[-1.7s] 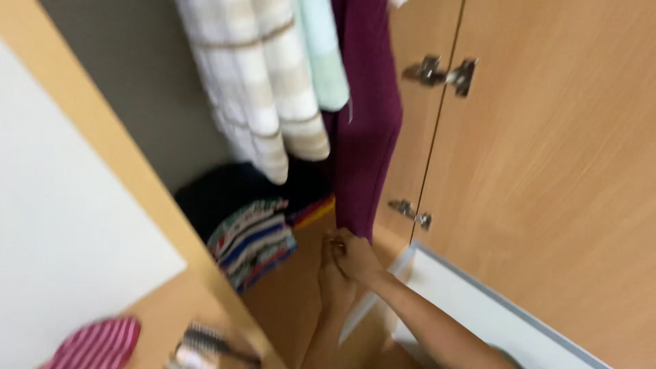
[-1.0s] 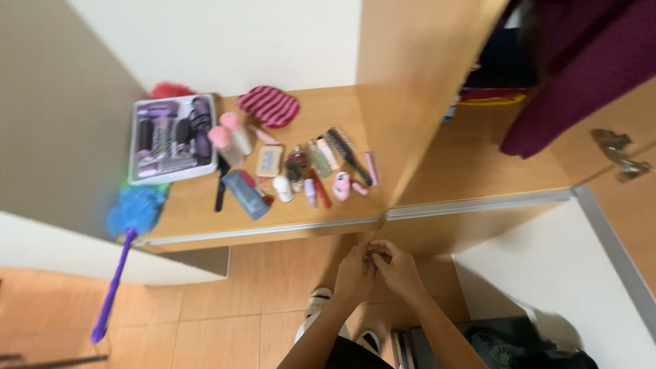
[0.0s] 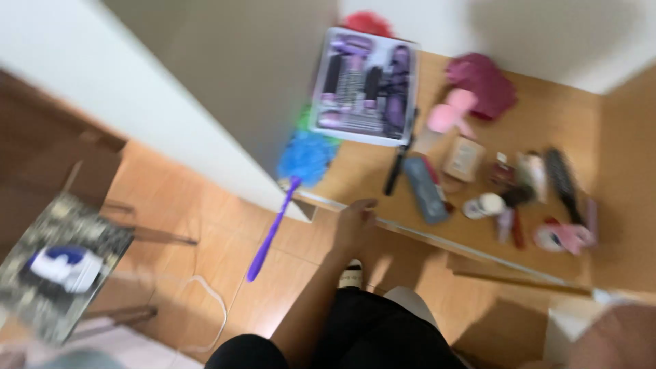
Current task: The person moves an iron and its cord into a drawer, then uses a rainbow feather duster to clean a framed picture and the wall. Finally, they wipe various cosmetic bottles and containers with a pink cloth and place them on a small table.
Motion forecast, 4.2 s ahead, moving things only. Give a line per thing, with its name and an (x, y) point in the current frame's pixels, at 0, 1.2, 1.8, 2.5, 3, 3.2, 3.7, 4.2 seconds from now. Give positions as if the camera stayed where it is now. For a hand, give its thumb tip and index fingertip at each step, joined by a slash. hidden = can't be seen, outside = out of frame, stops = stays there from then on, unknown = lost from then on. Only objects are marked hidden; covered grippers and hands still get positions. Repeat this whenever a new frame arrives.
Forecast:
left hand: (371, 216)/(373, 203) outside outside outside outside outside outside outside
right hand: (600, 308)/(596, 317) outside outside outside outside outside outside (66, 356)/(78, 335)

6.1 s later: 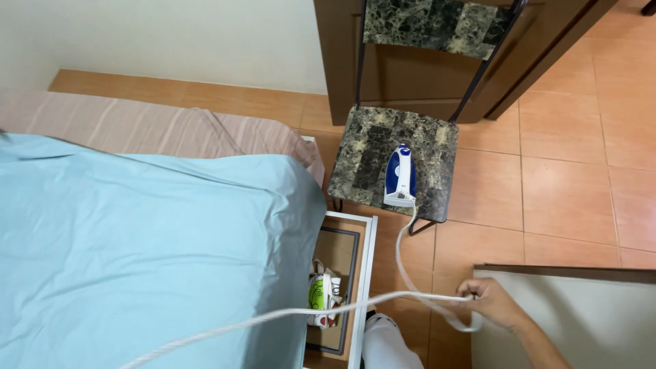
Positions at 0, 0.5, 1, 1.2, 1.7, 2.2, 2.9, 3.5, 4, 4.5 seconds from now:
white braided iron cord: (379, 298) outside (421, 364) (326, 351) outside outside outside (336, 233) (378, 269) (374, 244)
right hand: (450, 309)/(454, 306) outside (439, 284)/(437, 274) (414, 282)/(407, 276) (357, 356)/(358, 340) outside/(363, 342) (363, 293)/(377, 277) (391, 314)/(375, 293) (399, 267)/(394, 260) (393, 294)/(388, 293)

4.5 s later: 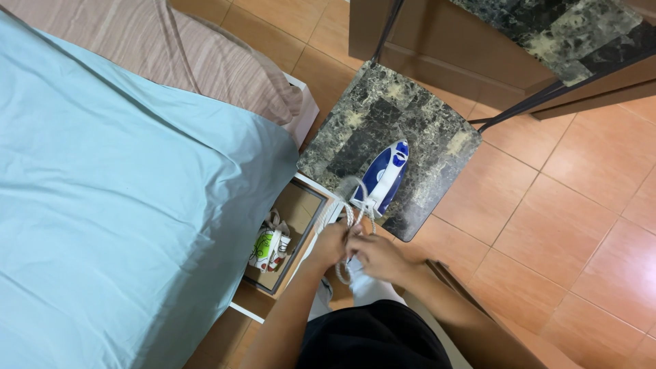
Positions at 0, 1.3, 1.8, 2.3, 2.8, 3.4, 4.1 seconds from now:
blue and white iron: (382, 178) (331, 211) (334, 120) (330, 133) (311, 137) hidden hidden
white braided iron cord: (340, 231) (318, 289) (323, 161) (316, 176) (299, 186) hidden hidden
light blue bed sheet: (118, 205) (118, 205) (118, 205) (118, 205) (118, 205) (118, 205) outside
left hand: (348, 218)/(356, 231) (336, 288)/(326, 277) (323, 177)/(325, 170) (301, 155)/(296, 147) (287, 173)/(279, 166) (274, 247)/(273, 244) (204, 355)/(220, 314)
right hand: (357, 257)/(352, 255) (341, 218)/(342, 211) (326, 138)/(334, 124) (319, 139)/(323, 122) (301, 177)/(290, 159) (290, 200)/(289, 192) (253, 223)/(247, 225)

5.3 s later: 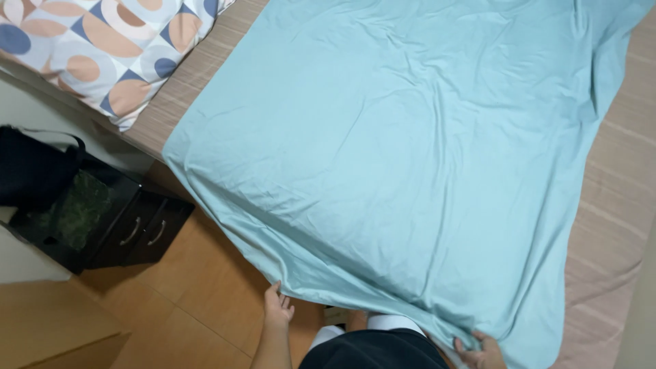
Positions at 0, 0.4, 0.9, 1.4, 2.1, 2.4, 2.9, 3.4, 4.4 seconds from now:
light blue bed sheet: (405, 159) (385, 150) (296, 156) (296, 156) hidden hidden hidden hidden hidden
left hand: (279, 279)/(282, 281) (279, 278)/(275, 276) (200, 330)/(200, 326) (79, 348)/(83, 346) (45, 327)/(47, 326) (41, 356)/(43, 358) outside outside outside
right hand: (475, 333)/(467, 343) (425, 270)/(434, 260) (279, 244)/(280, 242) (114, 255)/(115, 254) (21, 260)/(24, 266) (21, 300)/(24, 308) outside outside outside

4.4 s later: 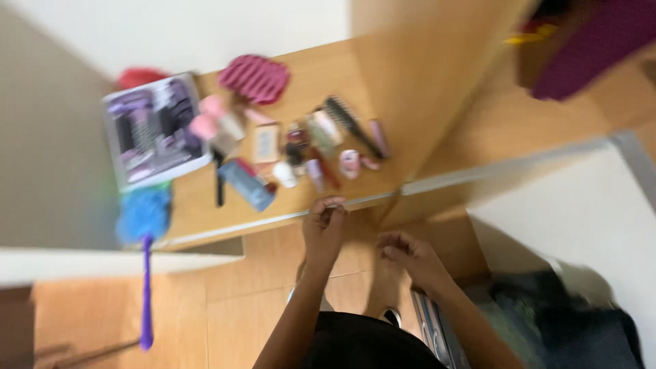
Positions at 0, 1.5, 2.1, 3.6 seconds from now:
rainbow feather duster: (145, 213) (88, 242) (221, 180) hidden
wooden wardrobe door: (646, 133) (646, 133) (646, 133) outside
left hand: (337, 209)/(339, 203) (144, 337)/(135, 331) (258, 255)/(267, 243) outside
right hand: (387, 254)/(379, 244) (196, 217)/(196, 206) (288, 323)/(291, 284) unknown

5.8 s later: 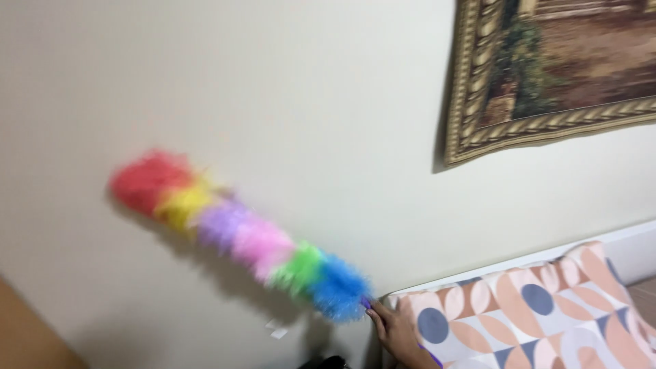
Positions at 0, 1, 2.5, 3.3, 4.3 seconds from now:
rainbow feather duster: (272, 254) outside outside outside outside
left hand: (137, 355)/(127, 345) (435, 132)/(421, 111) (438, 92)/(440, 74) (435, 94)/(439, 83) outside
right hand: (370, 313)/(366, 300) (528, 167)/(526, 157) (593, 97)/(589, 95) (638, 37)/(633, 32) outside

